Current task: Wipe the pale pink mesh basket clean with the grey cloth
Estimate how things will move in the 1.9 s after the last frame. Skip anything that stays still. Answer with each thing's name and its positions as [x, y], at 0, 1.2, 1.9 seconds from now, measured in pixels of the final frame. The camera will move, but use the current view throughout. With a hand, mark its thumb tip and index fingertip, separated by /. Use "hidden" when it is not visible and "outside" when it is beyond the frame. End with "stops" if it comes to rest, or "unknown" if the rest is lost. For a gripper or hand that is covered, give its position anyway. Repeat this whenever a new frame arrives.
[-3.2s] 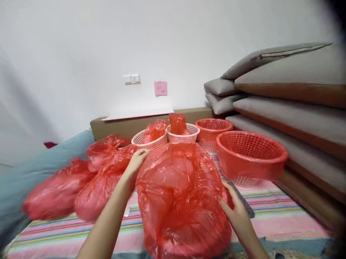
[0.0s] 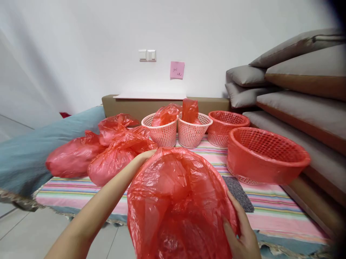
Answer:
pale pink mesh basket: [183, 209] [187, 207] [204, 211]
red plastic liner bag: [182, 206] [186, 205] [203, 207]
left hand: [163, 160]/[163, 157] [151, 170]/[150, 168] [167, 175]/[176, 159]
right hand: [225, 215]/[227, 194] [231, 194]/[240, 182] [176, 187]/[174, 177]

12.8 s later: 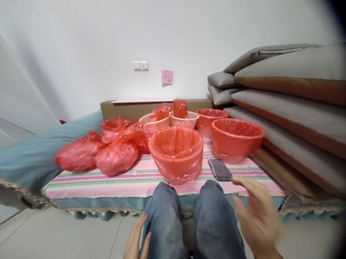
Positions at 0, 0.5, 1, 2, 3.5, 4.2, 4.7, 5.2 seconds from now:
pale pink mesh basket: [177, 153] [177, 153] [177, 152] [171, 145] [170, 143] [171, 141] [172, 143] [172, 146]
red plastic liner bag: [177, 150] [177, 150] [177, 150] [171, 139] [170, 139] [171, 139] [171, 141] [172, 145]
left hand: [148, 232]/[148, 215] [155, 172]/[149, 168] [178, 164]/[177, 154] [161, 145]/[149, 135] [164, 144]/[163, 143] [167, 148]/[165, 145] [153, 143]/[156, 147] [155, 146]/[154, 146]
right hand: [224, 187]/[225, 173] [199, 168]/[201, 165] [202, 166]/[204, 161] [180, 149]/[184, 138] [184, 148]/[184, 141] [189, 148]/[186, 144] [193, 145]/[191, 144] [195, 144]/[192, 146]

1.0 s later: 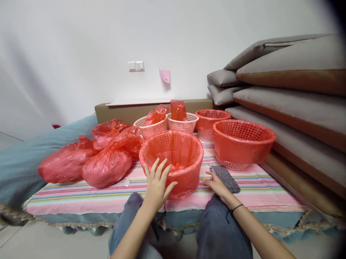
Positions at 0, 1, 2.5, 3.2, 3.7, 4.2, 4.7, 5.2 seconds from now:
pale pink mesh basket: [172, 163] [166, 153] [165, 150] [167, 149] [167, 151] [168, 153] [169, 155] [169, 157]
red plastic liner bag: [172, 160] [166, 147] [165, 146] [167, 146] [167, 148] [168, 152] [169, 155] [169, 157]
left hand: [172, 179]/[171, 167] [154, 153]/[139, 143] [158, 153]/[157, 152] [161, 158]/[159, 155] [144, 152]/[148, 157] [148, 154]/[149, 153] [150, 158]/[149, 159] [148, 159]/[146, 160]
right hand: [203, 178]/[205, 171] [177, 158]/[180, 146] [181, 157]/[181, 149] [187, 156]/[183, 152] [192, 153]/[190, 151] [195, 150]/[191, 153] [190, 159]/[192, 158] [194, 158]/[194, 158]

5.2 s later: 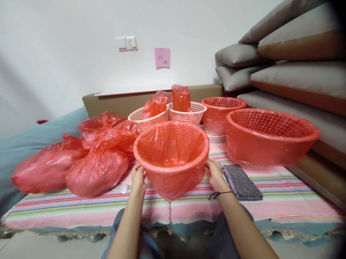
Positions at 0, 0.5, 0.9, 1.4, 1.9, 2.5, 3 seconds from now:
pale pink mesh basket: [172, 158] [172, 159] [176, 171] [176, 171] [178, 178] [173, 183] [175, 179]
red plastic liner bag: [172, 158] [172, 158] [176, 171] [176, 171] [177, 175] [169, 182] [170, 178]
left hand: [146, 163]/[144, 163] [129, 155]/[133, 149] [156, 144]/[150, 134] [158, 127]/[150, 131] [175, 148]/[173, 146] [175, 192]/[183, 168] [175, 193]/[186, 169]
right hand: [204, 159]/[204, 159] [192, 176]/[190, 165] [205, 205]/[198, 196] [207, 208]/[199, 201] [210, 215]/[199, 206] [212, 218]/[197, 216] [210, 211]/[199, 205]

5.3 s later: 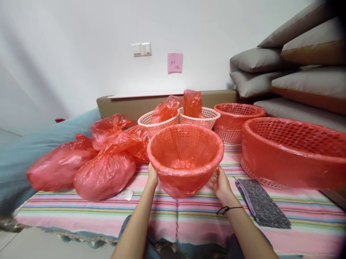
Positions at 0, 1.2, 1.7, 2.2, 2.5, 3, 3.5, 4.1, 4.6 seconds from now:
left hand: [158, 157]/[159, 155] [145, 164]/[142, 158] [178, 177]/[180, 168] [180, 174]/[181, 173] [179, 172]/[180, 166] stops
right hand: [215, 165]/[213, 168] [227, 169]/[232, 163] [201, 189]/[203, 174] [205, 189]/[201, 178] [204, 187]/[199, 176] [200, 184]/[197, 174] [213, 179]/[211, 167] [219, 178]/[214, 168] [219, 177]/[216, 170]

